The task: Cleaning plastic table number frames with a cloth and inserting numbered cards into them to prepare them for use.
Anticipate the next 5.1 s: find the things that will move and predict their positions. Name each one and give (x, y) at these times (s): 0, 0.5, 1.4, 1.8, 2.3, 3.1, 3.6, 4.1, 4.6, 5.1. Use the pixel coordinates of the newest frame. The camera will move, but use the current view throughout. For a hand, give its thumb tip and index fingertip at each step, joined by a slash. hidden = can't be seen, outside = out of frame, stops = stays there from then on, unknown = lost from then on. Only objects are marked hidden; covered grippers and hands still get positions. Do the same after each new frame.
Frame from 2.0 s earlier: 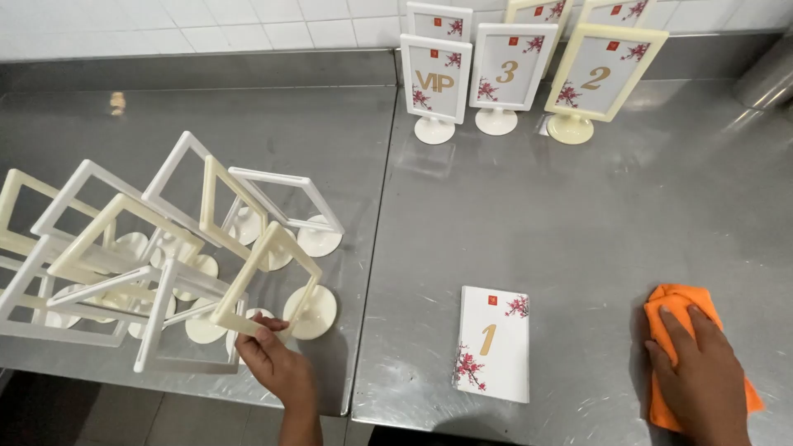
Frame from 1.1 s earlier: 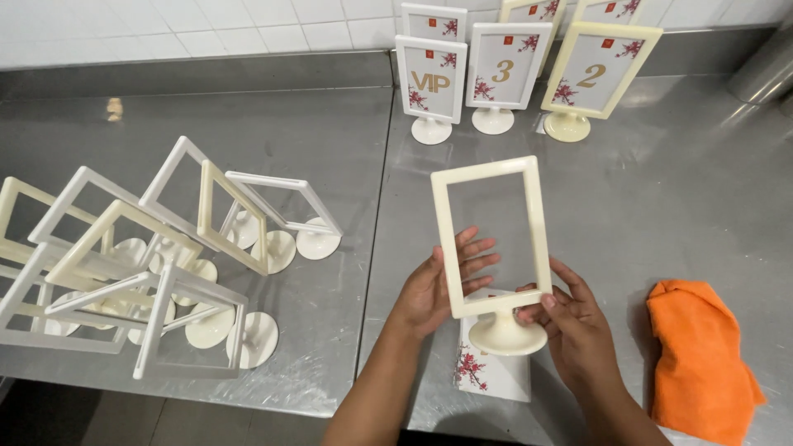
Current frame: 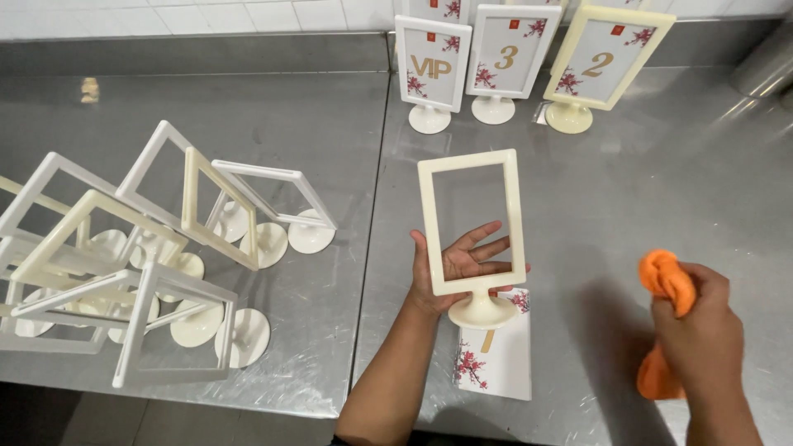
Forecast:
cream plastic sign frame: (472, 232) (495, 248) (490, 244) (493, 246) (489, 246) (501, 248) (492, 247) (491, 249) (496, 254) (499, 257)
orange cloth: (664, 310) (485, 330) (503, 320) (489, 324) (517, 321) (500, 324) (516, 316) (542, 298) (535, 297) (546, 262)
left hand: (411, 233)/(498, 224) (439, 240)/(520, 245) (435, 238)/(507, 229) (437, 240)/(512, 231) (437, 243)/(508, 230) (447, 249)/(520, 236) (437, 246)/(510, 230) (430, 247)/(510, 229) (439, 251)/(515, 234) (441, 251)/(522, 239)
right hand: (665, 301)/(685, 273) (470, 349)/(452, 334) (532, 337)/(493, 328) (491, 344)/(466, 337) (540, 343)/(513, 309) (497, 332)/(475, 332) (528, 333)/(505, 306) (573, 329)/(533, 289) (538, 320)/(529, 292) (559, 293)/(548, 255)

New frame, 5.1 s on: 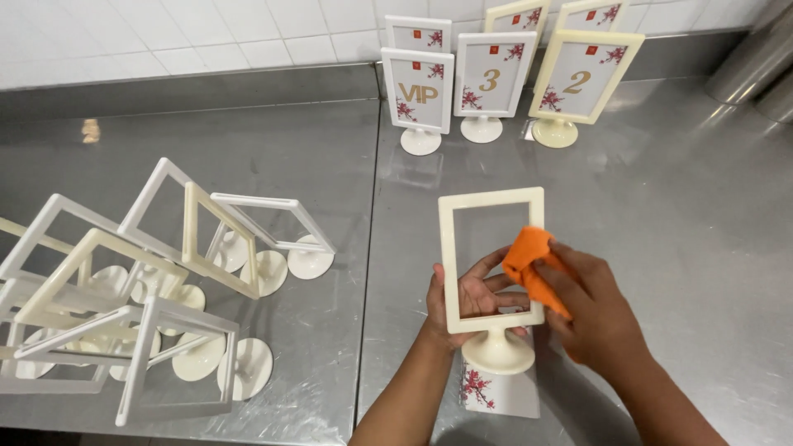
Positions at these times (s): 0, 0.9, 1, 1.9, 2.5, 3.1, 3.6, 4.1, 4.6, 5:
cream plastic sign frame: (493, 269) (512, 286) (517, 286) (510, 284) (505, 270) (502, 270) (500, 272) (486, 265) (488, 265) (490, 258)
orange cloth: (535, 270) (538, 214) (564, 217) (531, 225) (480, 288) (478, 310) (476, 323) (560, 322) (706, 323) (706, 338)
left hand: (435, 266)/(514, 250) (461, 279)/(529, 258) (465, 279)/(535, 262) (457, 277)/(524, 251) (463, 264)/(514, 248) (437, 261)/(515, 245) (437, 262)/(509, 245) (427, 257)/(499, 239) (428, 263)/(506, 238) (450, 283)/(498, 236)
right hand: (555, 301)/(540, 264) (571, 244)/(544, 214) (578, 245)/(571, 210) (567, 253)/(537, 228) (505, 293)/(469, 285) (496, 317)/(462, 308) (505, 330)/(466, 324) (586, 363)/(557, 318) (636, 296)/(680, 269) (471, 339)/(482, 317)

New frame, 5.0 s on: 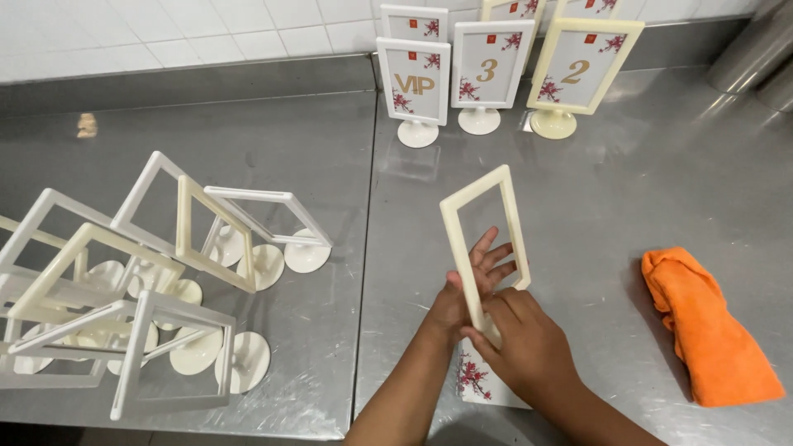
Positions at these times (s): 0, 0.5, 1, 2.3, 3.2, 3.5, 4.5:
cream plastic sign frame: (487, 250) (503, 245) (513, 263) (513, 270) (498, 258) (503, 255) (506, 255)
orange cloth: (704, 331) (704, 331) (704, 331) (507, 357) (538, 333) (499, 340) (487, 326)
left hand: (447, 275)/(496, 228) (440, 249)/(517, 241) (457, 258)/(528, 248) (450, 279)/(532, 255) (437, 268)/(515, 239) (447, 266)/(517, 241) (449, 270)/(519, 242)
right hand: (469, 332)/(479, 309) (555, 296)/(540, 282) (554, 319)/(568, 291) (511, 371)/(484, 362) (556, 361)/(528, 325) (530, 360)/(488, 351) (519, 343)/(482, 333)

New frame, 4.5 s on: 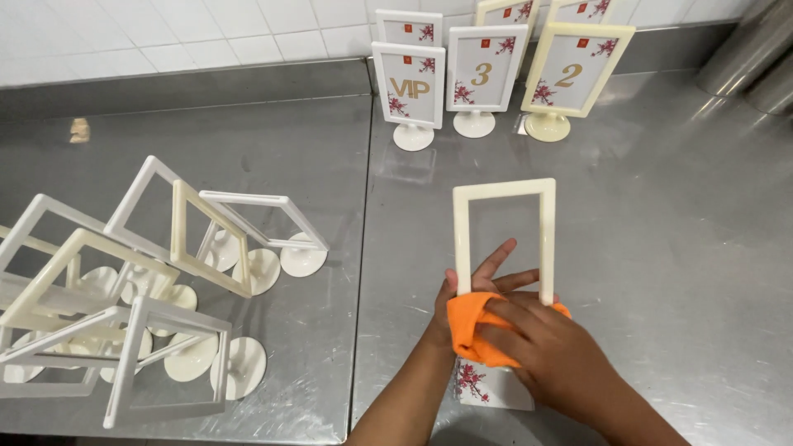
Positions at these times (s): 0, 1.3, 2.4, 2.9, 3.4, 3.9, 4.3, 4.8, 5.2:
cream plastic sign frame: (504, 256) (493, 262) (503, 269) (510, 275) stops
orange cloth: (486, 328) (534, 284) (560, 265) (558, 273) (529, 213) (543, 210) (584, 217) (587, 216) (499, 255)
left hand: (447, 272)/(516, 244) (432, 264)/(507, 239) (438, 261)/(522, 248) (444, 266)/(528, 258) (457, 279)/(530, 258) (459, 276)/(539, 258) (450, 274)/(535, 257) (461, 277)/(535, 257) (460, 265)/(536, 258)
right hand: (518, 345)/(480, 335) (557, 305)/(536, 285) (573, 300)/(565, 251) (544, 310)/(550, 273) (546, 252)/(526, 219) (536, 246)/(537, 222) (589, 240)/(591, 201) (599, 246)/(592, 211) (506, 304)/(489, 261)

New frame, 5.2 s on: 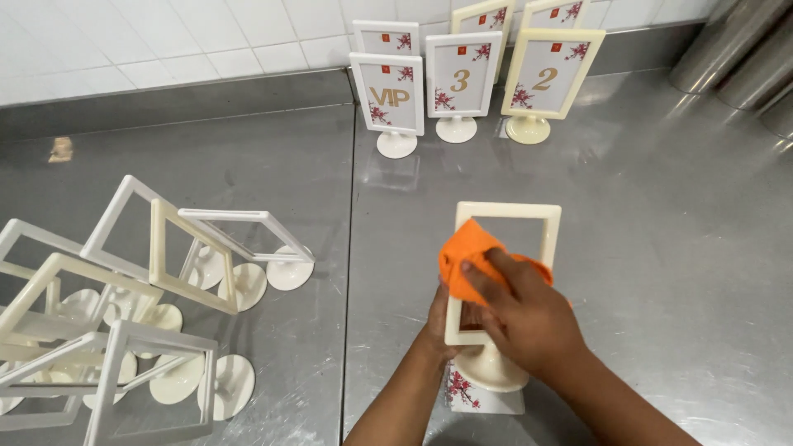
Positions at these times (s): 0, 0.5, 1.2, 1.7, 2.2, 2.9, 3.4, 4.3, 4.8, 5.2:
cream plastic sign frame: (499, 282) (512, 294) (495, 282) (483, 272) (489, 273) (478, 266) (487, 252) (492, 208) stops
orange cloth: (481, 263) (495, 257) (459, 299) (489, 331) (481, 335) (647, 294) (672, 318) stops
clear plastic sheet: (487, 396) (487, 396) (487, 396) (487, 396) (487, 396) (487, 396) (487, 396) (487, 396) (484, 348) (481, 336)
left hand: (444, 273)/(520, 262) (445, 284)/(519, 268) (455, 276)/(513, 263) (425, 267)/(499, 253) (429, 270)/(504, 254) (421, 267)/(495, 244) (421, 254)/(501, 229) (450, 245)/(430, 229) (467, 311)/(466, 288) (469, 301)/(463, 291)
right hand: (491, 311)/(472, 268) (509, 302)/(493, 256) (479, 329)/(451, 304) (525, 355)/(482, 354) (501, 359)/(462, 357) (643, 298)/(638, 270) (530, 292)/(527, 252) (531, 248)/(544, 230) (504, 326)/(506, 290) (507, 302)/(511, 291)

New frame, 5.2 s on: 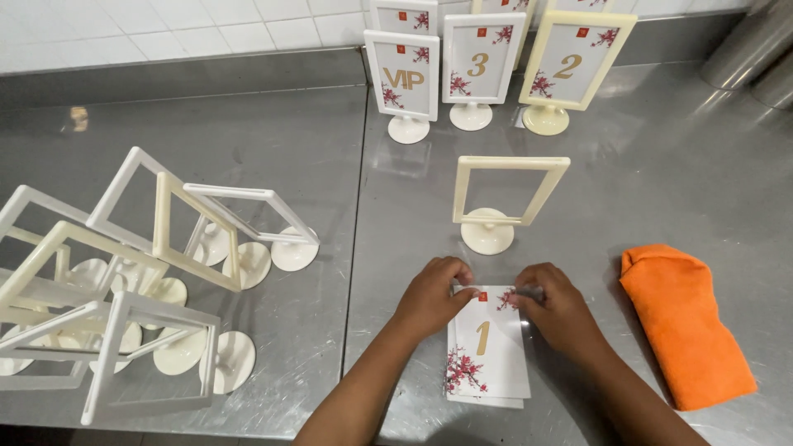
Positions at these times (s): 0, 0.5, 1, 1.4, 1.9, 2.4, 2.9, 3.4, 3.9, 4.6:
orange cloth: (684, 326) (684, 326) (650, 320) (515, 284) (517, 300) (502, 308) (497, 317) (499, 325) (512, 327) (546, 323)
clear plastic sheet: (487, 334) (526, 296) (545, 286) (553, 267) (546, 268) (530, 274) (512, 281) (509, 286) (510, 289) (510, 296)
left hand: (474, 294)/(468, 283) (483, 246)/(552, 247) (476, 249)/(534, 245) (491, 261)/(551, 260) (468, 254)/(533, 243) (463, 253)/(534, 244) (468, 250)/(534, 244) (464, 250)/(522, 238) (464, 252)/(523, 240) (470, 251)/(530, 245)
right hand: (513, 297)/(518, 286) (559, 260)/(575, 237) (642, 292)/(643, 261) (502, 307)/(502, 266) (519, 313)/(512, 284) (510, 313)/(498, 290) (502, 324)/(494, 303) (503, 329)/(488, 309) (516, 333)/(503, 305) (549, 321)/(540, 291)

